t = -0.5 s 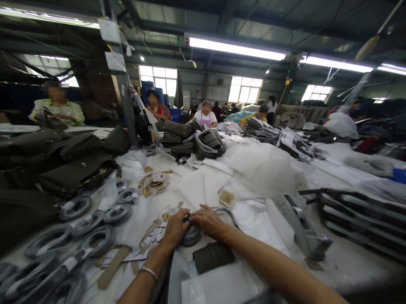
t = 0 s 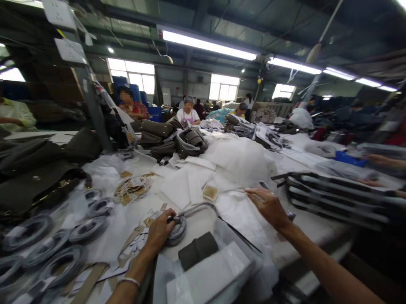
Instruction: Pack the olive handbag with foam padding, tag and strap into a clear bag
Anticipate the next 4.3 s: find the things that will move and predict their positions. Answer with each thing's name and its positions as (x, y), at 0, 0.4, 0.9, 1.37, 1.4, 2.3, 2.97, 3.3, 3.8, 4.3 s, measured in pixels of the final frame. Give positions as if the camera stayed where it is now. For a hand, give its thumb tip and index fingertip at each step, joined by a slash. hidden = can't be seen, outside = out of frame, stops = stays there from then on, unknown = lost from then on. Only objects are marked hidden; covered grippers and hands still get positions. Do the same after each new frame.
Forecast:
piece of clear tape: hidden (284, 212) (292, 222) (256, 210) (243, 209) (173, 221) (173, 219) (173, 219) hidden hidden
left hand: (173, 221)/(174, 218) (173, 218)/(173, 216) (173, 217)/(172, 217) (172, 221)/(173, 219) (172, 222)/(173, 219) (172, 223)/(172, 220) (171, 224)/(174, 215) (174, 219)/(173, 216) (172, 221)/(171, 216) (180, 267)/(182, 237)
right hand: (246, 196)/(243, 194) (288, 209)/(286, 212) (296, 220)/(296, 224) (259, 213)/(258, 212) (246, 214)/(245, 213) (175, 222)/(177, 220) (175, 221)/(178, 214) (175, 219)/(177, 206) (173, 221)/(172, 216) outside

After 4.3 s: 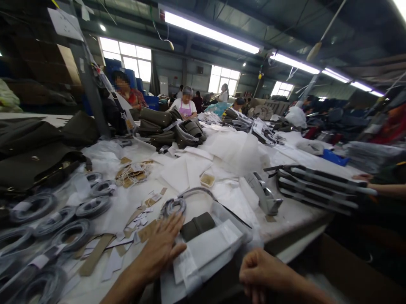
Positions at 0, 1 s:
left hand: (182, 237)/(183, 214) (184, 286)/(173, 247)
right hand: (236, 276)/(242, 285) (200, 265)/(199, 261)

